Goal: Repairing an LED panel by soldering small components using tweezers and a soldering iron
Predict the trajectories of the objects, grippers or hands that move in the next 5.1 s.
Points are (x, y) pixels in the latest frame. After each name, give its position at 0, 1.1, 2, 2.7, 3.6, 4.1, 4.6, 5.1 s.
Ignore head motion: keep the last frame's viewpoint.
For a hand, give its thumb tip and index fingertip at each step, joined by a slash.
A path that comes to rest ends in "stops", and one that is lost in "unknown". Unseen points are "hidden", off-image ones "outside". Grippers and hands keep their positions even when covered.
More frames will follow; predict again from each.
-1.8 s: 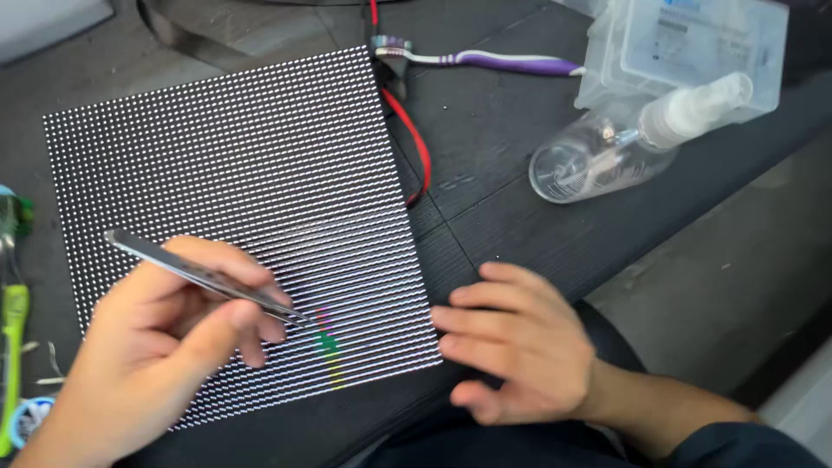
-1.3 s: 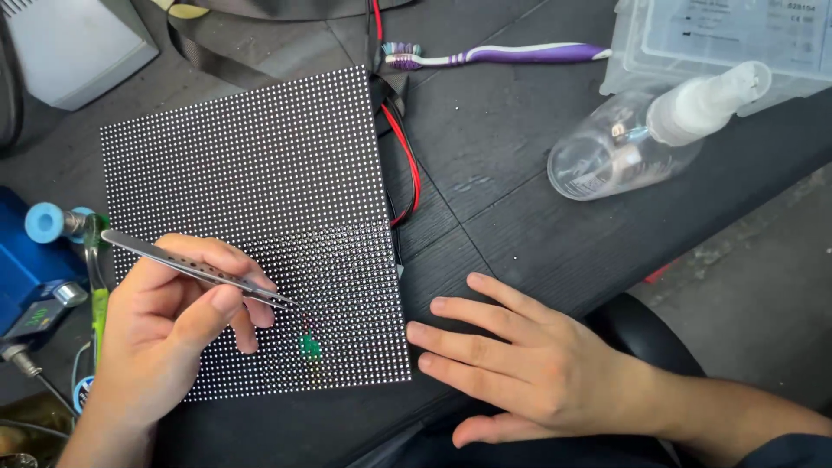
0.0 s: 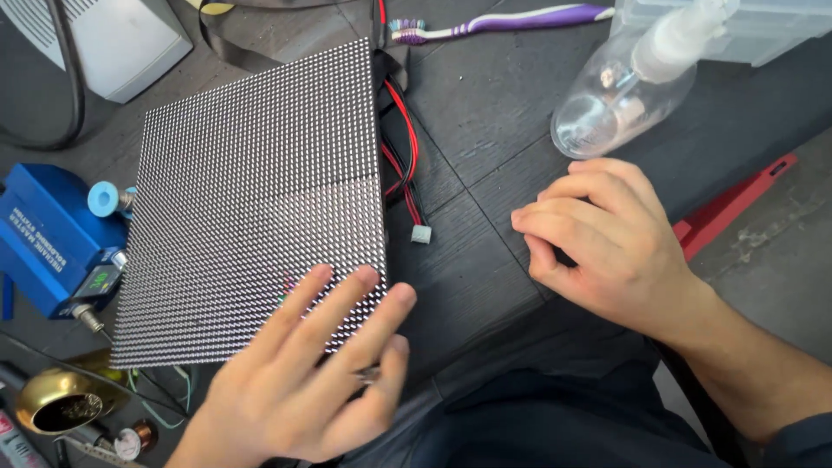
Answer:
black LED matrix panel: (254, 214) (223, 298) (194, 312) (227, 266) (231, 251) (214, 260) (203, 259) (206, 290)
silver metal tweezers: (368, 374) (413, 390) (395, 390) (259, 321) (208, 342) (194, 358) (206, 355) (249, 339)
left hand: (393, 354)/(391, 360) (411, 390)/(412, 396) (387, 401)/(391, 401) (271, 355)/(290, 325) (251, 371)/(258, 347) (241, 389)/(250, 356) (224, 383)/(236, 366) (263, 372)/(282, 341)
right hand: (537, 218)/(521, 222) (449, 138)/(437, 118) (424, 234)/(423, 213) (432, 287)/(401, 212) (341, 195)/(329, 197) (343, 210)/(330, 202) (342, 203)/(330, 183) (384, 285)/(364, 204)

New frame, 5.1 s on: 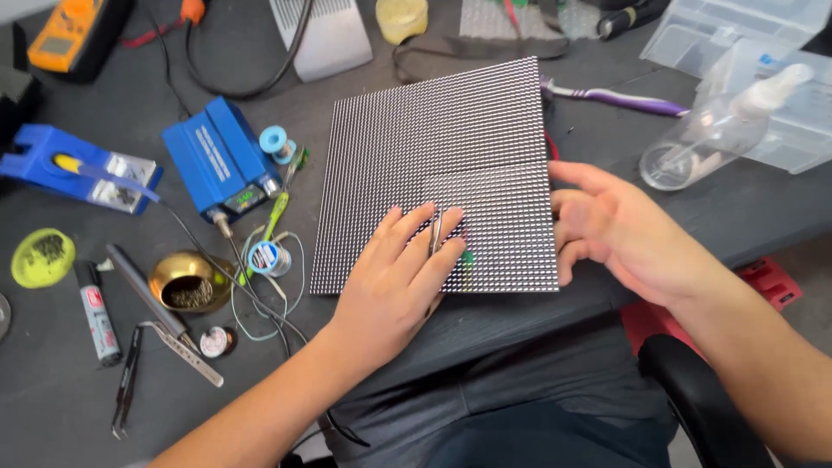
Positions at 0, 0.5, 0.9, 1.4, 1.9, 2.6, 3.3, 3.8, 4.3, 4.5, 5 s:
black LED matrix panel: (435, 186) (427, 184) (417, 174) (396, 171) (392, 191) (405, 200) stops
silver metal tweezers: (435, 237) (414, 263) (381, 227) (402, 208) (397, 201) (424, 205) stops
left hand: (437, 264)/(458, 244) (464, 298)/(452, 248) (414, 222)/(434, 208) (420, 221)/(427, 212) (392, 227)/(395, 227) (415, 244)/(415, 232) (414, 243)/(421, 236) (412, 245)/(419, 234) (414, 245)/(419, 236) stops
right hand: (567, 208)/(537, 170) (535, 237)/(541, 166) (491, 312)/(499, 262) (473, 279)/(473, 255) (452, 290)/(463, 258) (453, 300)/(462, 263) (456, 304)/(465, 264) (461, 304)/(469, 265) stops

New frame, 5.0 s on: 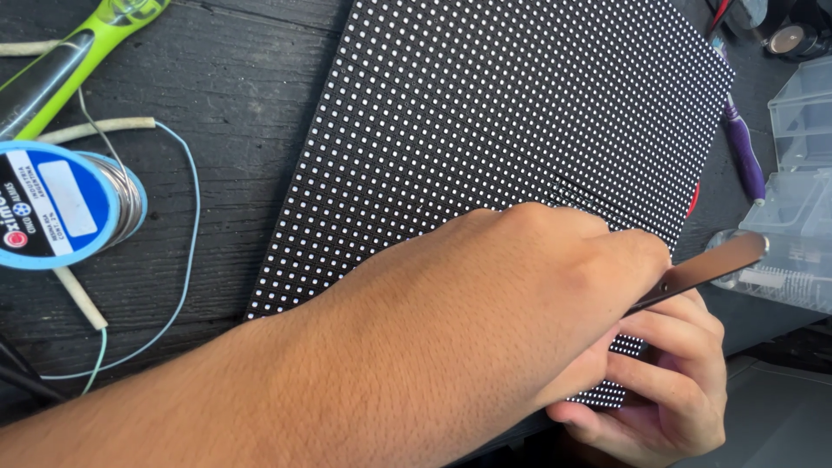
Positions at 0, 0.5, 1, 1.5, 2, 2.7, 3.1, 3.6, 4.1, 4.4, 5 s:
silver metal tweezers: (685, 277) (686, 278) (688, 278) (688, 279) (685, 279) (687, 281) (689, 283) (690, 284) (689, 284) (685, 285) (751, 429)
left hand: (585, 317)/(594, 314) (585, 326)/(595, 318) (578, 325)/(596, 315) (575, 323)/(597, 312) (582, 326)/(592, 318) (575, 319)/(596, 314) (581, 318)/(599, 315) (582, 318)/(601, 316) (580, 317)/(597, 318) (585, 326)/(597, 315) (680, 426)/(679, 374)
right hand: (556, 409)/(605, 360) (556, 409)/(604, 360) (556, 409)/(606, 360) (557, 410)/(604, 358) (553, 411)/(605, 361) (557, 412)/(607, 363) (556, 414)/(609, 361) (556, 412)/(608, 362) (556, 411)/(606, 362) (556, 412)/(607, 363) (625, 460)/(652, 373)

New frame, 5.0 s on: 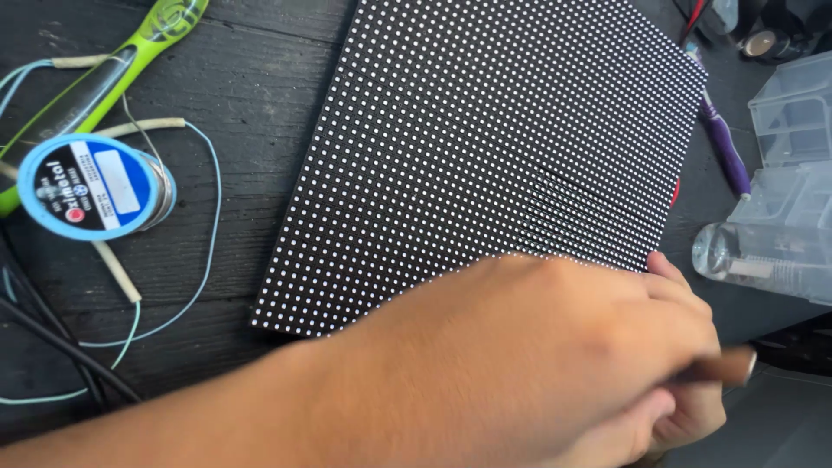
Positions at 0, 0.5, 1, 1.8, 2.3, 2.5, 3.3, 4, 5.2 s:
silver metal tweezers: (702, 369) (727, 287) (639, 265) (648, 279) (651, 281) (657, 288) (654, 297) stops
left hand: (643, 371)/(643, 329) (696, 363)/(676, 330) (577, 339)/(583, 307) (558, 335)/(566, 315) (552, 332)/(573, 311) (558, 335)/(590, 300) (559, 332)/(597, 298) (564, 334)/(610, 291) (566, 340)/(599, 297)
right hand: (612, 430)/(637, 349) (717, 435)/(654, 385) (644, 378)/(650, 340) (609, 364)/(616, 337) stops

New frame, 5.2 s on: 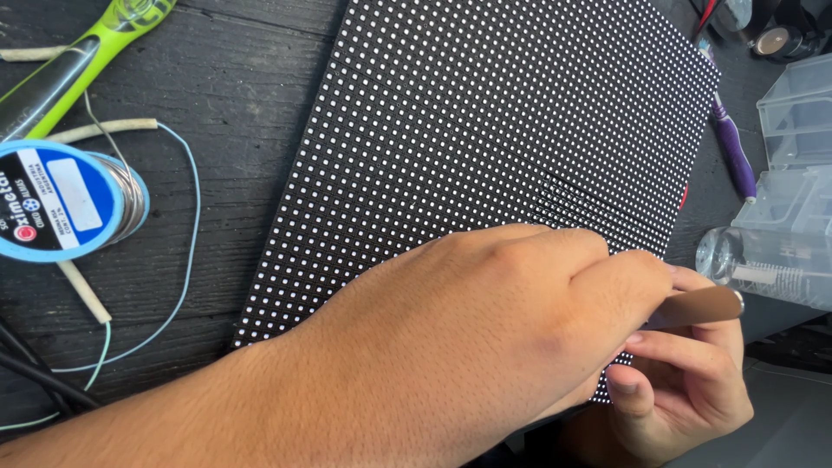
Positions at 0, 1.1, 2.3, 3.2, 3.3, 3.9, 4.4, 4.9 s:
silver metal tweezers: (685, 308) (685, 312) (689, 310) (690, 314) (690, 314) (692, 313) (704, 373) (709, 384)
left hand: (587, 349)/(624, 305) (595, 357)/(626, 308) (602, 353)/(639, 297) (603, 349)/(655, 288) (606, 350)/(651, 292) (606, 352)/(653, 289) (605, 365)/(646, 331) (599, 369)/(650, 343)
right hand: (625, 372)/(630, 341) (626, 375)/(630, 341) (626, 372)/(628, 339) (628, 374)/(629, 341) (627, 374)/(629, 340) (628, 373)/(630, 340) (628, 379)/(638, 330) (636, 383)/(641, 326)

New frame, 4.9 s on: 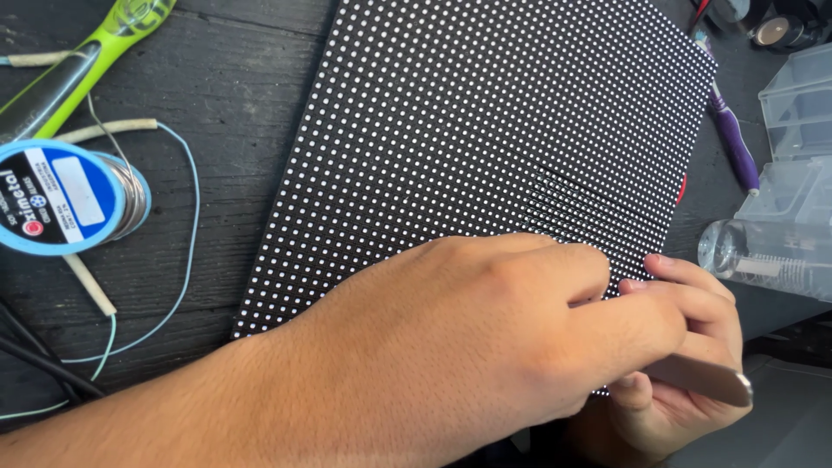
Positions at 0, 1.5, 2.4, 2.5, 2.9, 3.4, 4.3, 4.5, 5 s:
silver metal tweezers: (686, 373) (671, 428) (668, 437) (668, 436) (659, 437) (652, 438) (650, 408) (649, 393) (643, 404)
left hand: (582, 361)/(631, 335) (685, 349)/(682, 358) (683, 356)/(684, 361) (679, 356)/(687, 361) (669, 353)/(686, 370) (669, 363)/(679, 379) (683, 358)/(698, 365) (686, 366)/(699, 361) (692, 371)/(702, 373)
right hand: (625, 376)/(633, 320) (670, 378)/(671, 336) (676, 382)/(674, 339) (677, 383)/(673, 339) (676, 380)/(675, 337) (676, 381)/(676, 339) (670, 383)/(671, 340) (671, 385)/(672, 342) (680, 388)/(676, 343)

